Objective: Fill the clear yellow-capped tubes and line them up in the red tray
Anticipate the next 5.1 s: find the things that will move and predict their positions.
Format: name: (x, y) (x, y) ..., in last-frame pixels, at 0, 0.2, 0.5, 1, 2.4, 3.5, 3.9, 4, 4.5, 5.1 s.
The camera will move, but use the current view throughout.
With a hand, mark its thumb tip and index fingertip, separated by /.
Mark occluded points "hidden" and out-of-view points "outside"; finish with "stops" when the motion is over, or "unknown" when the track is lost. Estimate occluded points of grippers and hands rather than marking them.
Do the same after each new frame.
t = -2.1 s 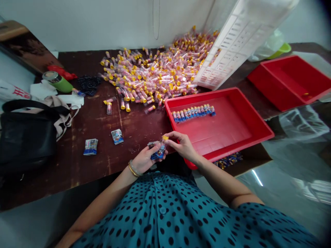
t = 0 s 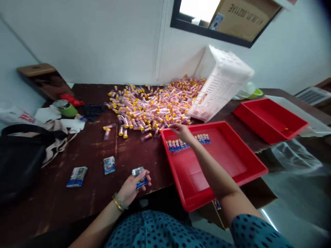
stack of blue label sleeves: (139, 177) (135, 179) (115, 183) (113, 179) (134, 182) (139, 180) (144, 177) (146, 174) (138, 174) (132, 181)
clear yellow-capped tube: hidden hidden hidden (139, 164) (147, 174) (215, 137) (211, 139) stops
clear yellow-capped tube: (147, 137) (145, 136) hidden hidden hidden hidden hidden hidden (162, 162) (159, 158)
left hand: (149, 172)/(150, 173) (143, 174)/(144, 173) (124, 176)/(126, 177) (124, 175)/(121, 174) (145, 183)/(145, 179) (148, 175)/(150, 176) (154, 173)/(153, 173) (156, 172)/(155, 169) (151, 172)/(148, 171) (146, 187)/(140, 186)
right hand: (174, 132)/(171, 130) (144, 140)/(141, 139) (124, 139)/(125, 134) (132, 167)/(135, 166) (147, 172)/(150, 170) (214, 132)/(213, 134) (213, 127)/(210, 129) (207, 131)/(203, 130) (155, 166)/(156, 165) (159, 161)/(158, 155)

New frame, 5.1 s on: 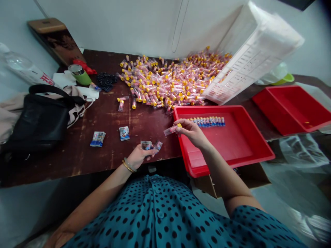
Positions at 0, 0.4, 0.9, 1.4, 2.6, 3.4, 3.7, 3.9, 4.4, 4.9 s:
stack of blue label sleeves: (147, 145) (151, 149) (158, 149) (164, 147) (147, 143) (134, 143) (137, 145) (136, 145) (140, 145) (140, 145)
clear yellow-capped tube: (172, 129) (166, 143) (164, 149) (166, 148) (224, 120) stops
clear yellow-capped tube: hidden hidden hidden hidden hidden (156, 116) (156, 128) (150, 135) (151, 142) (161, 134)
clear yellow-capped tube: hidden hidden hidden hidden hidden (165, 125) (165, 135) (161, 140) (161, 149) (174, 141)
left hand: (159, 151)/(154, 150) (163, 154)/(158, 154) (168, 150)/(167, 151) (174, 148)/(173, 150) (154, 139)/(154, 141) (139, 139)/(141, 141) (144, 141)/(145, 143) (145, 142)/(145, 142) (150, 143)/(149, 143) (153, 149)/(148, 150)
right hand: (175, 129)/(173, 126) (171, 140)/(170, 134) (167, 148)/(167, 144) (174, 145)/(173, 143) (163, 103)/(162, 99) (160, 117)/(160, 116) (158, 131)/(158, 127) (151, 134)/(149, 132) (149, 141)/(151, 143) (165, 129)/(164, 125)

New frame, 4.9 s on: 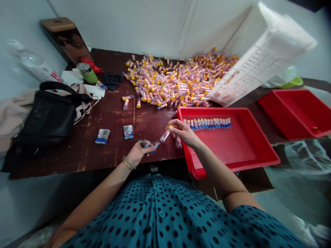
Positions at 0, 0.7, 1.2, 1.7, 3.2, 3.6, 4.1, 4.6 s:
stack of blue label sleeves: (145, 144) (154, 146) (162, 144) (160, 143) (149, 144) (150, 145) (159, 149) (165, 146)
clear yellow-capped tube: (167, 133) (162, 147) (168, 147) (243, 125) (231, 121) stops
clear yellow-capped tube: (178, 141) (173, 156) (177, 159) hidden (172, 130) (168, 137) (168, 147) (168, 151)
left hand: (157, 148)/(152, 149) (163, 146)/(162, 145) (172, 143)/(170, 142) (168, 140)/(167, 143) (161, 147)/(157, 147) (163, 150)/(158, 148) (169, 148)/(168, 150) (175, 144)/(174, 145)
right hand: (170, 129)/(169, 125) (164, 144)/(164, 141) (171, 146)/(170, 143) (242, 116)/(241, 119) (178, 127)/(175, 124) (175, 133)/(174, 129) (173, 142)/(172, 143) (175, 150)/(175, 146)

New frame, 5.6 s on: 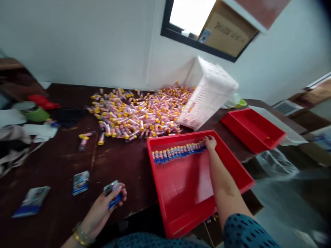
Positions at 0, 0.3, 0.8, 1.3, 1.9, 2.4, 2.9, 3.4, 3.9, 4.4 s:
stack of blue label sleeves: (113, 194) (111, 195) (86, 212) (80, 210) (95, 212) (95, 211) (101, 209) (113, 209) (119, 210) (118, 202)
clear yellow-capped tube: (194, 155) (205, 146) stops
clear yellow-capped tube: hidden hidden hidden (103, 187) (109, 203) (115, 204) (120, 201) (120, 211) (125, 214) (207, 146)
clear yellow-capped tube: hidden hidden hidden (123, 179) (127, 193) (141, 183) (146, 180) (138, 198) (144, 201) (158, 183)
left hand: (124, 189)/(123, 187) (120, 188)/(122, 188) (98, 204)/(101, 203) (94, 204)/(97, 201) (109, 210)/(109, 210) (113, 218)/(107, 215) (117, 217)/(112, 213) (124, 206)/(127, 205) (131, 206)/(134, 203) (129, 195)/(130, 200)

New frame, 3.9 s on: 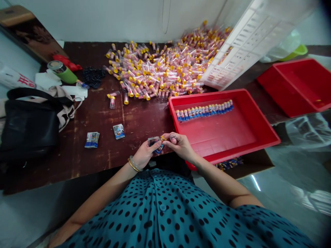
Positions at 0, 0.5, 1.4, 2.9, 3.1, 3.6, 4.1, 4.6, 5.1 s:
stack of blue label sleeves: (154, 144) (152, 140) (156, 131) (152, 145) (154, 145) (159, 145) (165, 141) (162, 134) (158, 134)
clear yellow-capped tube: (161, 144) (234, 103) stops
clear yellow-capped tube: (173, 140) (183, 130) (199, 114) (162, 138) (161, 145) (164, 146) (170, 143) (226, 107) (231, 102)
left hand: (163, 141)/(164, 142) (160, 136)/(160, 141) (167, 132)/(164, 132) (163, 148)/(161, 145) (164, 145)/(164, 144) (168, 144)/(168, 145) (175, 141)/(174, 143) (170, 130)/(170, 131) unknown
right hand: (164, 143)/(165, 142) (233, 100)/(234, 99) (197, 113)/(196, 109) (166, 133)/(166, 130) (164, 143)/(163, 139) (168, 145)/(167, 142) (175, 141)/(173, 138) (226, 101)/(226, 100) (232, 94)/(234, 94)

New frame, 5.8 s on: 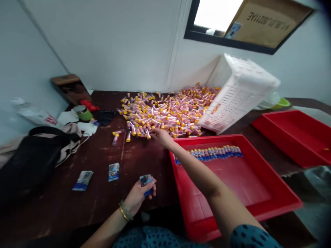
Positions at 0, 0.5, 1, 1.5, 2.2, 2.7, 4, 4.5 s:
stack of blue label sleeves: (147, 184) (121, 186) (127, 195) (126, 194) (138, 197) (145, 194) hidden (139, 183)
clear yellow-capped tube: hidden (149, 163) (144, 187) (149, 183) (151, 190) (152, 197) (252, 153) (249, 154)
left hand: (156, 180)/(156, 181) (131, 184)/(130, 183) (138, 196)/(136, 199) (139, 203)/(134, 200) (147, 198)/(149, 196) (154, 194)/(156, 188) unknown
right hand: (153, 135)/(152, 133) (146, 159)/(146, 161) (143, 187)/(143, 186) (154, 180)/(155, 172) (154, 184)/(155, 181) (153, 200)/(155, 191) (254, 151)/(252, 146) (244, 151)/(248, 150)

